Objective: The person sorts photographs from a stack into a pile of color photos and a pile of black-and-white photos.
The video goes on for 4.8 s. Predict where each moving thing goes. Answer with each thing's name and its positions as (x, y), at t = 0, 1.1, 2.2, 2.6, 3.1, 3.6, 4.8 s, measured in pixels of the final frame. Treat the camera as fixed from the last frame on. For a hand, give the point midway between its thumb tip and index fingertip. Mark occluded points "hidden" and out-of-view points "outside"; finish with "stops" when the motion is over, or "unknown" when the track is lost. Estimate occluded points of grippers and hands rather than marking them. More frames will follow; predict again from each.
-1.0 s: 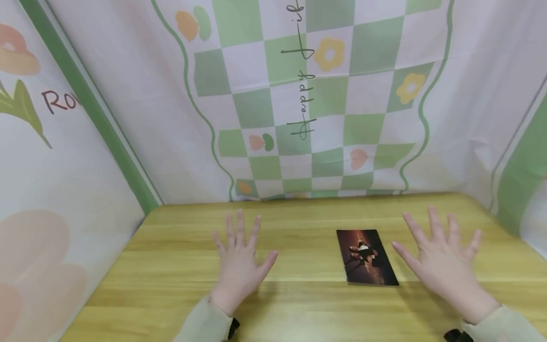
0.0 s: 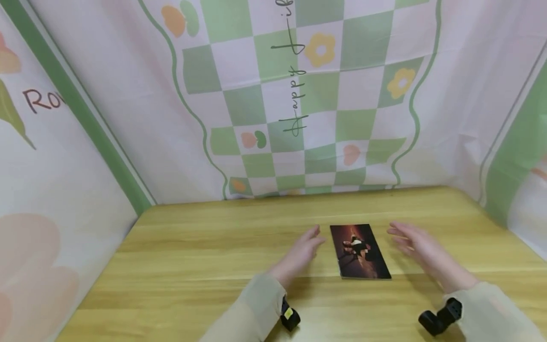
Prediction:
dark red color photo: (360, 251) (360, 251) (362, 243) (355, 244) (334, 243) (307, 242) (241, 248)
left hand: (333, 230) (336, 232) (342, 231) (342, 236) (322, 239) (297, 237) (235, 243)
right hand: (406, 225) (387, 240) (392, 235) (383, 236) (363, 235) (335, 233) (271, 242)

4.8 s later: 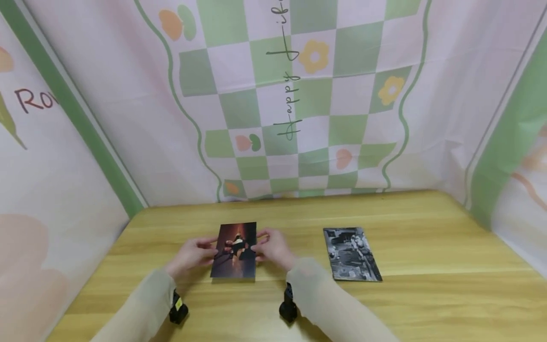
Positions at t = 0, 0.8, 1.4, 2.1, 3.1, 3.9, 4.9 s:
left hand: (229, 246) (223, 253) (221, 255) (224, 248) (260, 238) (294, 244) (330, 250)
right hand: (265, 244) (257, 249) (257, 249) (257, 245) (296, 226) (330, 232) (371, 238)

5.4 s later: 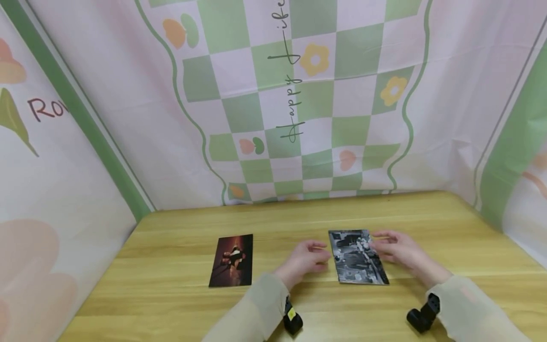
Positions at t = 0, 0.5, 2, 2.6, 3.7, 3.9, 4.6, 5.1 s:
black-and-white street photo: (358, 256) (358, 256) (357, 257) (358, 254) (341, 255) (334, 256) (304, 253) (288, 253)
left hand: (340, 252) (343, 251) (345, 253) (345, 251) (330, 251) (324, 252) (293, 248) (280, 248)
right hand: (384, 242) (386, 244) (389, 245) (387, 244) (370, 243) (364, 243) (333, 238) (318, 238)

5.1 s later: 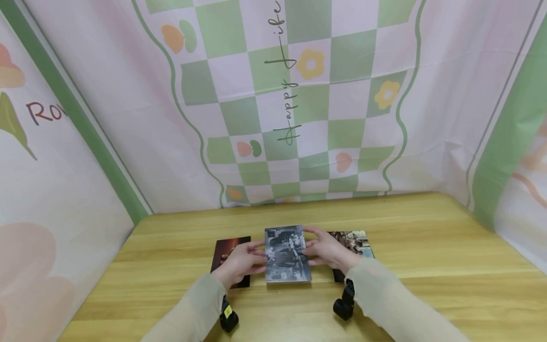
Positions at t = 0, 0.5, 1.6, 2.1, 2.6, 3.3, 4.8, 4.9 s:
left hand: (278, 249) (274, 251) (274, 253) (274, 253) (274, 253) (284, 244) (335, 251) (336, 252)
right hand: (315, 239) (309, 242) (305, 243) (305, 242) (306, 240) (315, 226) (374, 232) (376, 233)

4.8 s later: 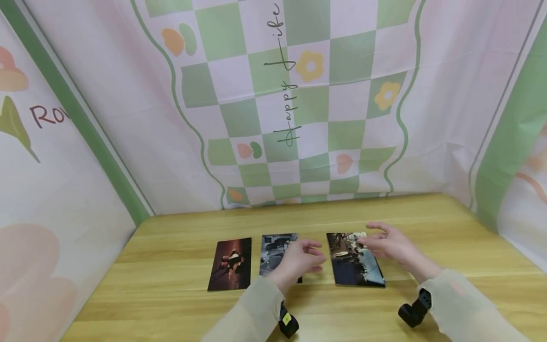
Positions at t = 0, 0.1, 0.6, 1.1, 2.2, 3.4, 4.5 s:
blue and brown color photo: (355, 258) (355, 258) (355, 258) (355, 258) (356, 258) (344, 257) (294, 256)
left hand: (336, 252) (337, 253) (341, 253) (342, 254) (344, 252) (334, 256) (287, 252)
right hand: (375, 233) (377, 234) (381, 240) (382, 242) (383, 244) (372, 245) (325, 247)

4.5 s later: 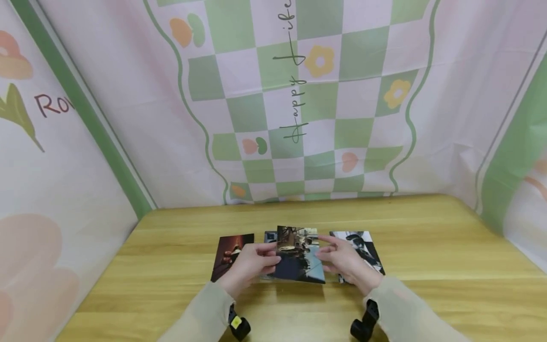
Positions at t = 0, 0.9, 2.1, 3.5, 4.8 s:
blue and brown color photo: (297, 254) (247, 254) (233, 259) stops
left hand: (291, 250) (239, 253) (226, 262) (227, 256) (297, 248)
right hand: (328, 246) (277, 241) (260, 247) (260, 243) (325, 230)

